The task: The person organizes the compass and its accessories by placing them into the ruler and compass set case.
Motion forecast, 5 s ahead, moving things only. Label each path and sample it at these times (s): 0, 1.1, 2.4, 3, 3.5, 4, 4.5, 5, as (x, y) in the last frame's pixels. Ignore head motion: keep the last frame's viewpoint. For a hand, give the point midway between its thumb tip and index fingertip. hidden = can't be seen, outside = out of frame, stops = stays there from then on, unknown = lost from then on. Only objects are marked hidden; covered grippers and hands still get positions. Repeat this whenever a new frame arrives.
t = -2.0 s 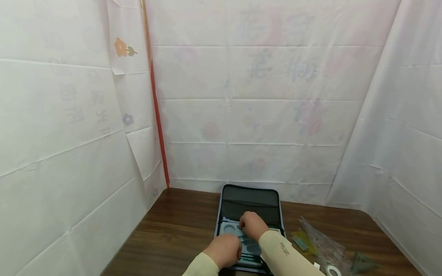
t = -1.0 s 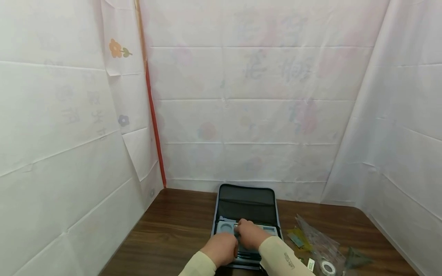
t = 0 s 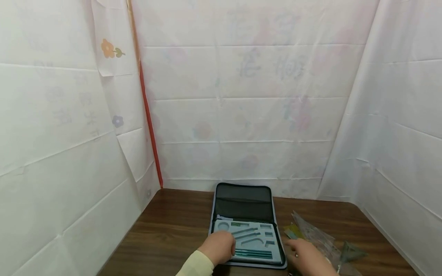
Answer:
small pencil sharpener: hidden (295, 256) (275, 233) (272, 231) stops
right hand: (280, 257) (286, 265) (269, 237) (265, 236) (264, 228) (266, 234) (263, 231) (263, 229)

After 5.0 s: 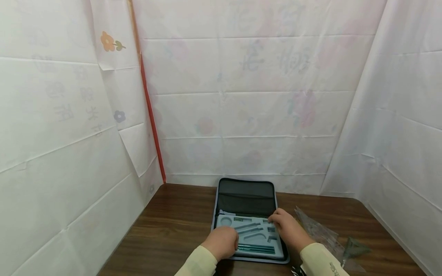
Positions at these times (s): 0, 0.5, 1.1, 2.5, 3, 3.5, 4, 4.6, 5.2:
white eraser: hidden hidden hidden (308, 254) (308, 254) (306, 254) (303, 248) (280, 225) (267, 219)
right hand: (265, 225) (264, 231) (262, 235) (307, 255) (296, 260) (296, 260) (292, 252) (270, 229) (259, 224)

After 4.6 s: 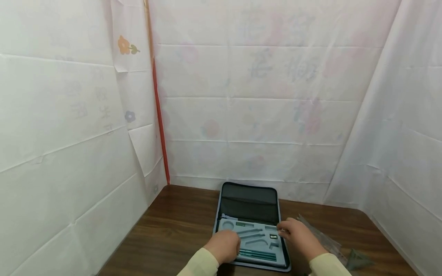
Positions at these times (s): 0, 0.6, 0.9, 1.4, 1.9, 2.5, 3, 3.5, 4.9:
white eraser: (282, 231) (269, 225) stops
green L-shaped compass adapter: outside outside outside outside outside outside outside outside (306, 259)
right hand: (272, 235) (261, 229) (260, 230) (261, 231) (264, 232) (262, 233) (271, 240) (317, 263) (294, 262)

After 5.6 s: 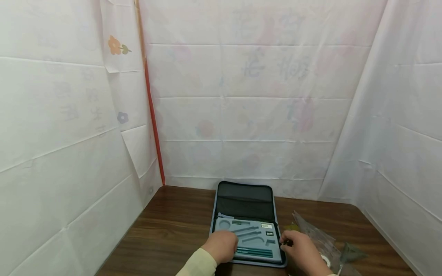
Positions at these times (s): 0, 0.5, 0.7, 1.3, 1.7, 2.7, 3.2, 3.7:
green L-shaped compass adapter: (287, 243) (275, 241) (271, 242) (268, 242) (267, 241) (267, 242) hidden hidden
right hand: (276, 249) (265, 245) (263, 246) stops

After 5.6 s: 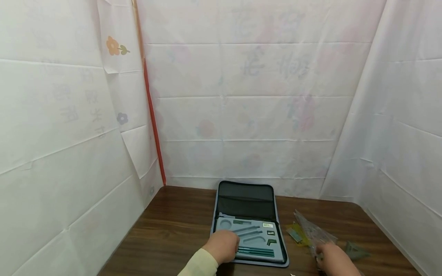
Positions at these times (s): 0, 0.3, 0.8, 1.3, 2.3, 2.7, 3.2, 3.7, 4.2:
white tape roll: (320, 257) (300, 249) (273, 236) (258, 228) (228, 222) (226, 223) stops
left hand: (227, 254) (227, 254) (227, 254) (228, 254) (231, 254) (231, 254) (230, 254) (219, 240) (221, 246)
right hand: (312, 264) (290, 253) (263, 242) (249, 235) (219, 225) (217, 226) (220, 227) (222, 233) (219, 239)

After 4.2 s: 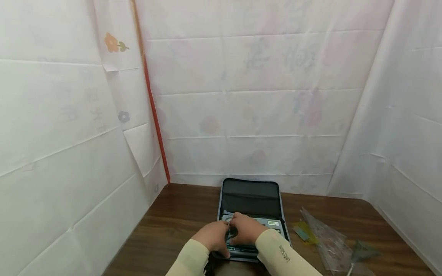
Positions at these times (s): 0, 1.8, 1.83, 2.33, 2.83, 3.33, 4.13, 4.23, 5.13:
silver drawing compass: (351, 269) hidden hidden (317, 262) (281, 238) (263, 214) (246, 227) (247, 228) (245, 232)
left hand: (226, 245) (223, 246) (223, 246) (224, 245) (249, 240) (252, 230) (234, 233) (234, 235) (228, 238)

